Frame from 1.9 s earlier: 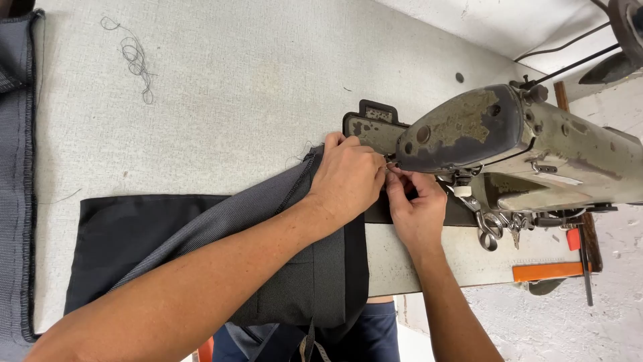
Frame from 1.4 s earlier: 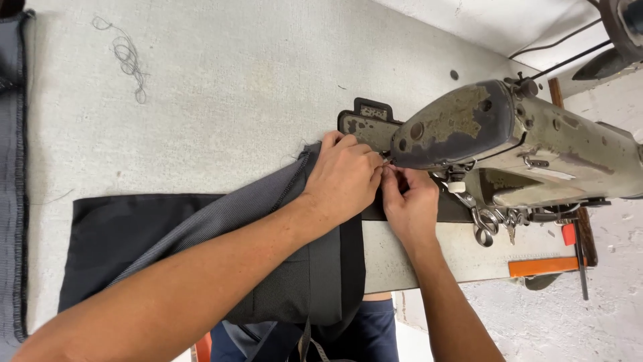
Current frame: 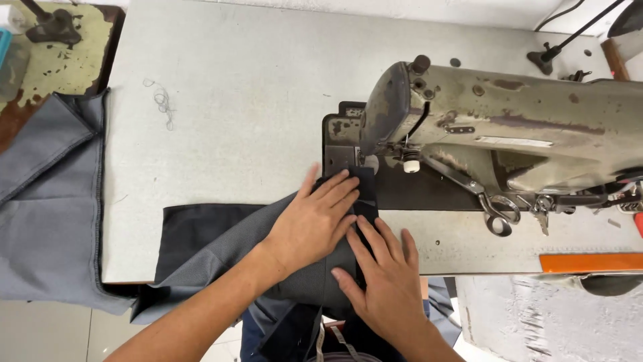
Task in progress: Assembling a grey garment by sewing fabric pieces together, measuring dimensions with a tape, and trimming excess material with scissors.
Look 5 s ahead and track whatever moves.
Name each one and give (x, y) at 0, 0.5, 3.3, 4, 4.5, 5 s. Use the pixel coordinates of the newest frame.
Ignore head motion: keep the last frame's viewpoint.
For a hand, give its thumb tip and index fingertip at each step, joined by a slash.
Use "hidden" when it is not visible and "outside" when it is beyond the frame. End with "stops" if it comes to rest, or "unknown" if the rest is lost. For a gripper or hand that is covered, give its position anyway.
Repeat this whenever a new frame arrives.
grey trousers with black waistband: (291, 251) (284, 265) (224, 298) outside (284, 299) (267, 285)
yellow and white measuring tape: (342, 340) (342, 340) (478, 264) (352, 304) (368, 309) (373, 310)
left hand: (354, 218)/(358, 192) (354, 200)/(349, 161) (121, 172)/(99, 181) (217, 281)/(210, 310) (192, 208)/(214, 227) (196, 199)/(216, 212)
right hand: (336, 270)/(348, 230) (353, 259)/(359, 223) (498, 281)/(444, 280) (278, 305)/(260, 274) unknown

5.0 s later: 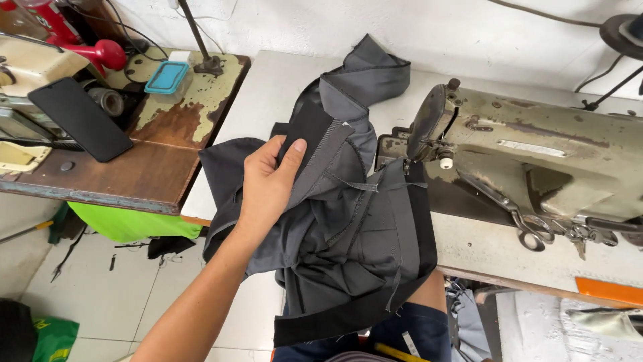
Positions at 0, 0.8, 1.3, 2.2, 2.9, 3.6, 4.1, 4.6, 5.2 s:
grey trousers with black waistband: (327, 216) (323, 223) (321, 226) (324, 224) (319, 221) (290, 202) (300, 162) (299, 179) (294, 181)
yellow and white measuring tape: (402, 350) (378, 281) (381, 268) (378, 252) (367, 251) (413, 319) (375, 320) (403, 325) (403, 325)
left hand: (297, 145)/(305, 158) (304, 162)/(314, 163) (314, 163)/(324, 178) (296, 150)/(296, 144) (301, 148)/(296, 142) (153, 23)/(163, 43) (365, 141)/(379, 147) (385, 170)/(382, 171) (384, 182)/(389, 184)
right hand: (496, 342)/(487, 340) (344, 185)/(330, 165) (345, 188)/(337, 185) (349, 187)/(344, 179) (348, 187)/(346, 173) (441, 295)/(419, 293) (363, 265)/(364, 257) (403, 217)/(404, 242) (408, 212)/(404, 196)

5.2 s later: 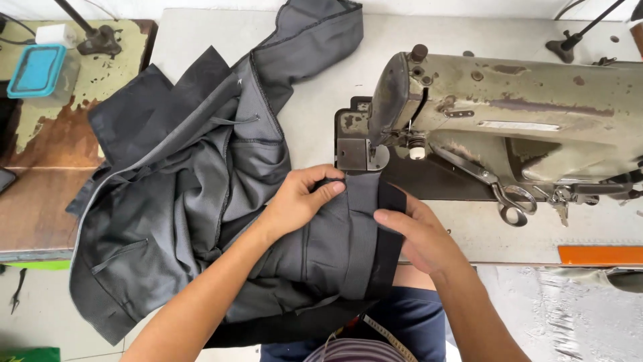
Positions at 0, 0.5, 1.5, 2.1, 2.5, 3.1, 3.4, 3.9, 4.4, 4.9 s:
yellow and white measuring tape: (382, 332) (382, 332) (382, 332) (382, 332) (382, 332) outside (503, 351) outside (390, 349) outside
left hand: (342, 184)/(349, 185) (356, 187)/(362, 154) (352, 192)/(358, 186) (356, 194)/(353, 190) (354, 211)/(354, 214) (364, 224)/(361, 195) (364, 226)/(361, 194) (364, 224)/(359, 194) stops
right hand: (376, 214)/(370, 190) (384, 210)/(386, 213) (376, 203)/(364, 206) (360, 224)/(362, 220) (359, 307)/(346, 301) (382, 361)/outside (499, 343)/(492, 338) outside (391, 345)/(393, 353) (549, 345)/(548, 346)

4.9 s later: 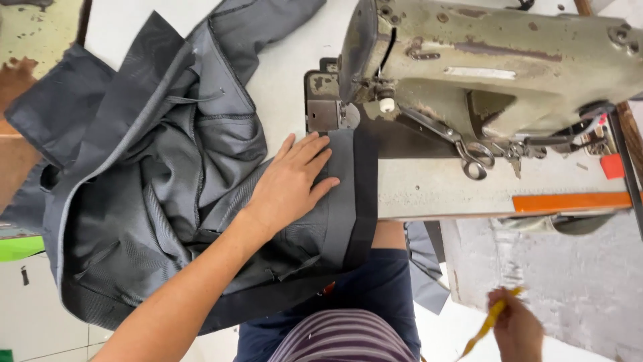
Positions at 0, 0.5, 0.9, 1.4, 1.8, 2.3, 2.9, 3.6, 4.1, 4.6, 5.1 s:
yellow and white measuring tape: (492, 317) (409, 242) (411, 235) (409, 226) (407, 229) (411, 230) (415, 230) (409, 240) (324, 321) stops
left hand: (335, 181)/(329, 150) (334, 182)/(325, 139) (335, 179)/(332, 152) (338, 178)/(333, 153) (340, 177)/(335, 152) (337, 174)/(340, 145) (336, 174)/(333, 150) (340, 173)/(341, 142) (361, 186)/(350, 144) (339, 141)/(329, 119) (344, 130)/(351, 113)
right hand: (502, 292)/(501, 293) (358, 161)/(351, 165) (350, 154)/(347, 161) (393, 162)/(384, 150) (392, 154)/(371, 146) (392, 159)/(369, 149) (389, 155)/(368, 144) (393, 156)/(372, 144) (362, 132)/(362, 113) (370, 119)/(360, 113) (344, 155)/(345, 130)

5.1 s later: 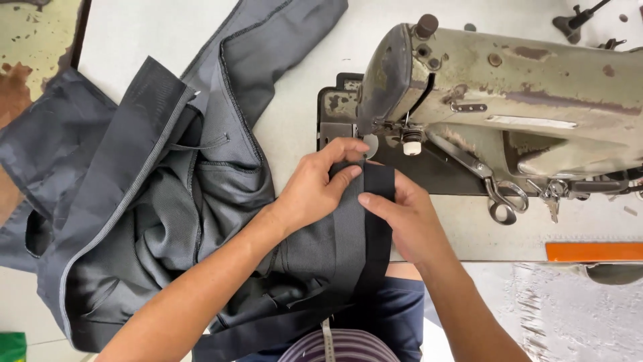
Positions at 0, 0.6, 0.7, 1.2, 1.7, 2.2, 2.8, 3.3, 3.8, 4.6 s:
grey trousers with black waistband: (206, 211) (205, 209) (207, 208) (202, 210) (198, 207) (213, 217) (213, 230) (218, 242) (229, 226) (252, 199)
left hand: (360, 168)/(369, 150) (372, 210)/(366, 179) (373, 216)/(365, 177) (369, 186)/(366, 155) (366, 185)/(364, 152) (351, 224)/(331, 176) (342, 226)/(348, 193) (363, 261)/(364, 217) (356, 258)/(351, 199) (356, 206)/(351, 149)
right hand: (359, 195)/(362, 164) (379, 161)/(381, 145) (360, 158)/(372, 139) (374, 127)/(378, 121) (374, 126)/(380, 113) (333, 284)/(356, 296) (348, 283)/(330, 284) (377, 304)/(386, 311) (353, 290)/(359, 259) (349, 242)/(359, 211)

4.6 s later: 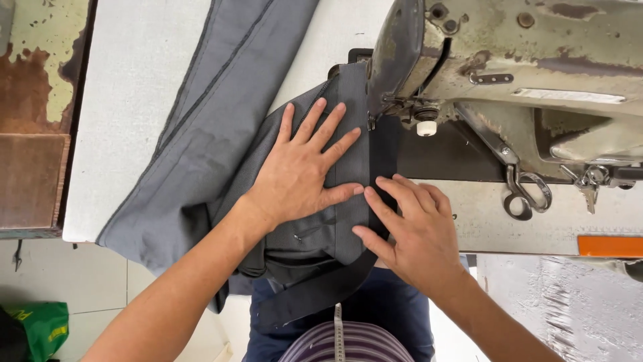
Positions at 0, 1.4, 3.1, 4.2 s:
grey trousers with black waistband: (256, 181) (256, 201) (239, 207) (229, 170)
left hand: (363, 190)/(360, 129) (173, 277)/(214, 275) outside (359, 178)/(363, 158)
right hand: (355, 227)/(367, 196) (298, 348)/(299, 304) (339, 317)/(328, 310) (368, 276)/(348, 268)

